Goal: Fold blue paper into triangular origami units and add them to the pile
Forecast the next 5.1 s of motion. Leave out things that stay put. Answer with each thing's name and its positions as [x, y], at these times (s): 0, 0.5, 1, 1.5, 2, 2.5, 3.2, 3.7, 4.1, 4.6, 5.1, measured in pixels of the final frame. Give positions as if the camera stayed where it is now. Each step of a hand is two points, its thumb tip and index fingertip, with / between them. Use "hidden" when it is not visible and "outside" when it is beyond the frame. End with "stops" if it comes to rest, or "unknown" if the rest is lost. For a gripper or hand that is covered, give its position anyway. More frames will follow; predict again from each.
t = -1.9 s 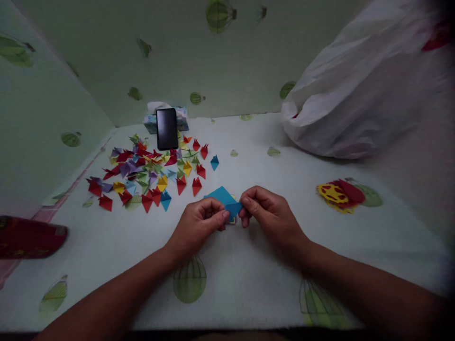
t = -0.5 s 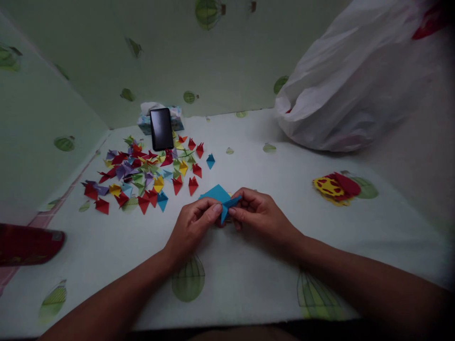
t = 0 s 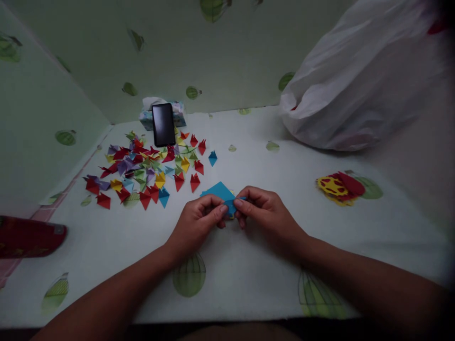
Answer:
folded blue origami paper: [231, 207] [228, 206] [228, 206] [226, 206] [228, 209] [228, 210] [227, 218] [232, 211] [232, 220] [231, 226] [230, 208]
left hand: [231, 207]/[228, 214] [226, 203]/[222, 204] [226, 201]/[221, 204] [224, 203]/[219, 208] [227, 205]/[219, 207] [226, 209]/[220, 213] [225, 208]/[211, 200] [236, 210]/[225, 217] [239, 216]/[226, 221] [240, 223]/[224, 228] [232, 212]/[229, 204]
right hand: [232, 202]/[238, 211] [230, 204]/[236, 212] [230, 204]/[237, 213] [228, 206]/[231, 208] [230, 208]/[237, 216] [229, 207]/[233, 215] [226, 215]/[234, 222] [229, 207]/[242, 217] [227, 208]/[240, 218] [226, 209]/[242, 222] [229, 201]/[240, 215]

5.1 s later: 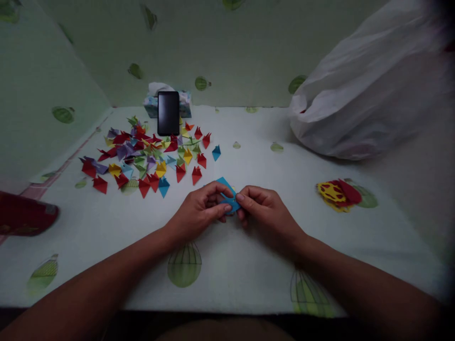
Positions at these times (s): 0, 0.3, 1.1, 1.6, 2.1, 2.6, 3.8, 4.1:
left hand: [234, 206]/[231, 199] [232, 208]/[231, 207] [230, 207]/[227, 207] [234, 206]/[225, 206] [231, 204]/[225, 205] [233, 201]/[218, 195] [234, 204]/[223, 213] [235, 204]/[220, 215]
right hand: [232, 195]/[241, 211] [232, 196]/[241, 211] [231, 196]/[238, 210] [231, 199]/[239, 211] [233, 195]/[237, 211] [231, 201]/[241, 212] [229, 201]/[239, 214] [227, 205]/[238, 215]

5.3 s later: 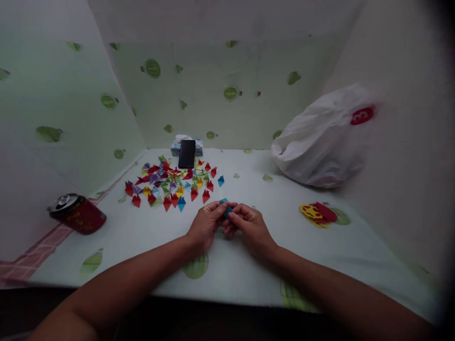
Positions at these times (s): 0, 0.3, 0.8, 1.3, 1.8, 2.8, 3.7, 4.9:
left hand: [232, 203]/[234, 207] [228, 203]/[234, 209] [234, 207]/[226, 216] [233, 204]/[229, 212] [232, 207]/[225, 198] [233, 212]/[228, 211] [230, 211]/[225, 208] [233, 212]/[229, 211]
right hand: [226, 213]/[232, 219] [226, 215]/[232, 221] [228, 214]/[232, 221] [233, 208]/[233, 221] [234, 210]/[233, 220] [232, 212]/[237, 212] [237, 207]/[236, 212] [235, 211]/[236, 216]

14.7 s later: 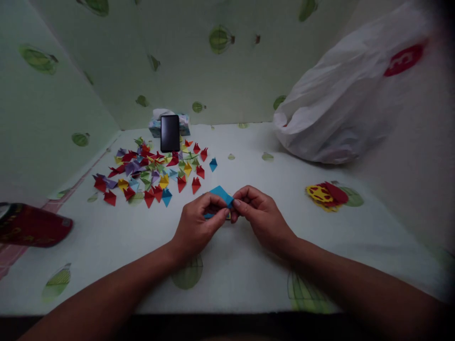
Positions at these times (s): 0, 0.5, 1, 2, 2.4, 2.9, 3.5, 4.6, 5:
folded blue origami paper: [230, 203] [229, 204] [228, 207] [223, 211] [224, 206] [215, 196] [207, 173] [197, 183] [192, 185]
left hand: [229, 210]/[227, 210] [227, 207]/[222, 211] [227, 205]/[218, 203] [225, 203]/[222, 215] [228, 204]/[219, 212] [223, 197]/[215, 201] [207, 168]/[207, 176] [198, 187]/[193, 193] [195, 185]/[194, 192]
right hand: [231, 200]/[234, 204] [228, 204]/[235, 209] [229, 204]/[237, 212] [225, 216]/[233, 223] [222, 211]/[228, 218] [229, 196]/[230, 205] [220, 196]/[226, 199] [191, 176]/[202, 187] [190, 190]/[200, 196]

